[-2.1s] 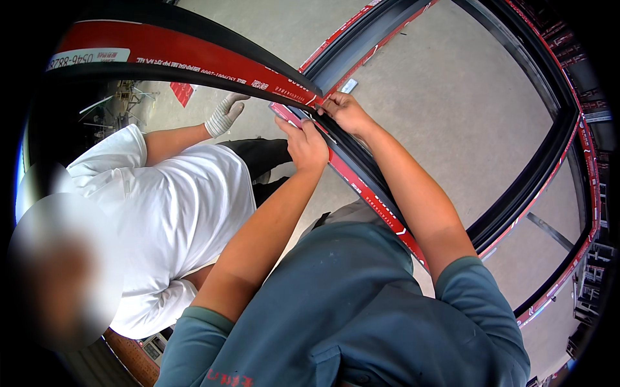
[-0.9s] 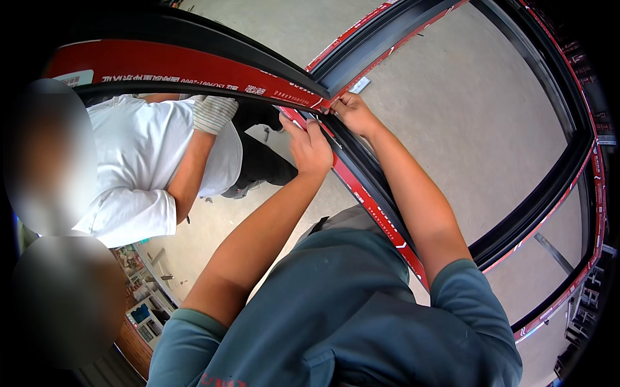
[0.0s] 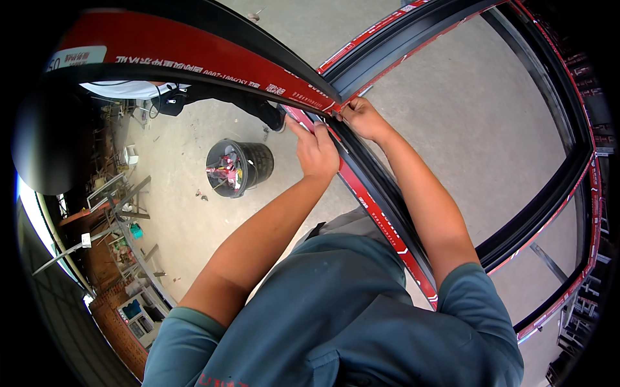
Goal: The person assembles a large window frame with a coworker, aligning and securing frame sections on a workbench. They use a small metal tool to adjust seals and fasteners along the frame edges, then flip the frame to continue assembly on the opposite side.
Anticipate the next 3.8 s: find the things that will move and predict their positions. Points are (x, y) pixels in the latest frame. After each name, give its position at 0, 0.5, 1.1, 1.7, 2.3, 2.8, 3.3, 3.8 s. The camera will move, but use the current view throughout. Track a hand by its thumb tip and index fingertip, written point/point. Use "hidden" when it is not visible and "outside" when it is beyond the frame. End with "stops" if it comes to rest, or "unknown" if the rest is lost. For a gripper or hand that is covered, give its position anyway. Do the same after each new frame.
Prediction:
small metal hex key: (338, 114) (337, 114) (337, 111) hidden hidden hidden hidden (415, 123)
right hand: (336, 106)/(331, 113) (336, 107)/(333, 116) (337, 106)/(337, 120) (343, 107)/(343, 112) (342, 112)/(344, 113) (345, 114)/(348, 115) (353, 108)/(355, 108) (415, 126)/(417, 126)

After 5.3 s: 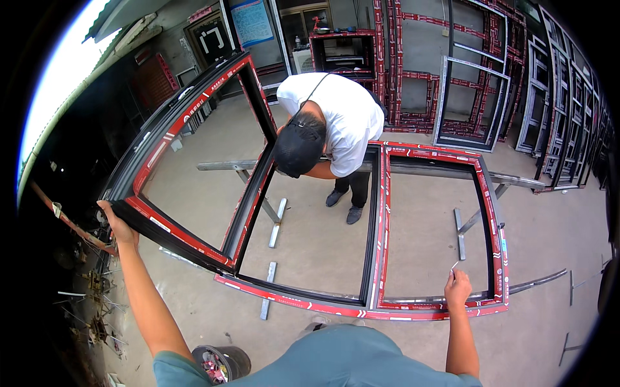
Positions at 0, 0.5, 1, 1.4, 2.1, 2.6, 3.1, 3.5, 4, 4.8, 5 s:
small metal hex key: (453, 266) (446, 280) stops
black window sash with red tape and handle: (201, 160) (199, 165) (198, 167) (194, 169) (200, 173) stops
right hand: (452, 273)/(453, 271) (446, 285)/(447, 284) stops

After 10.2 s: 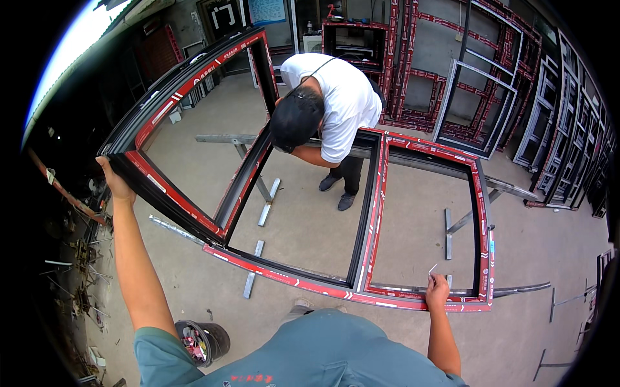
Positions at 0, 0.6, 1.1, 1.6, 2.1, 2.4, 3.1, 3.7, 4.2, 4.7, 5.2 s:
black window sash with red tape and handle: (202, 134) (203, 134) (203, 134) (203, 134) (204, 134) (204, 135) (203, 130) (239, 136) (305, 187) (307, 192) (307, 193)
left hand: (100, 158)/(124, 144) (100, 157)/(123, 142) (100, 158)/(124, 142) (100, 158)/(124, 143) (99, 157)/(124, 142) (99, 158)/(122, 143) (101, 160)/(123, 143) (158, 205)/(186, 174) (344, 270)/(326, 259) (358, 247)/(339, 243) (360, 227)/(344, 220)

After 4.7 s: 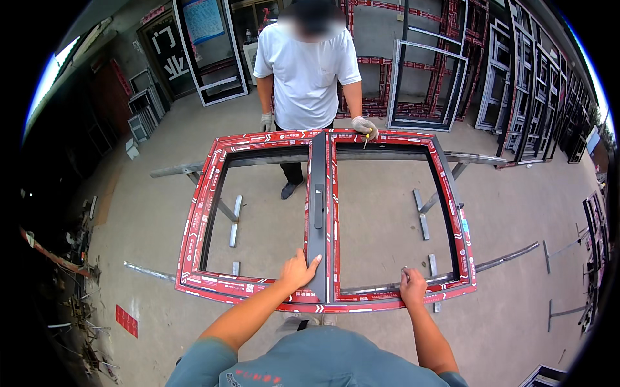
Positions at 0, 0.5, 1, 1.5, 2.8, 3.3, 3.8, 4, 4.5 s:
black window sash with red tape and handle: (258, 213) (259, 213) (259, 213) (260, 212) (265, 210) (270, 206) (271, 206) (269, 204) (266, 203)
left hand: (321, 257)/(302, 257) (320, 236)/(302, 231) (320, 237)/(303, 231) (326, 211)/(310, 210) (321, 231)/(305, 234) (322, 220)/(303, 220) (320, 219)/(304, 208) (322, 220)/(305, 207) (333, 194)/(328, 192)

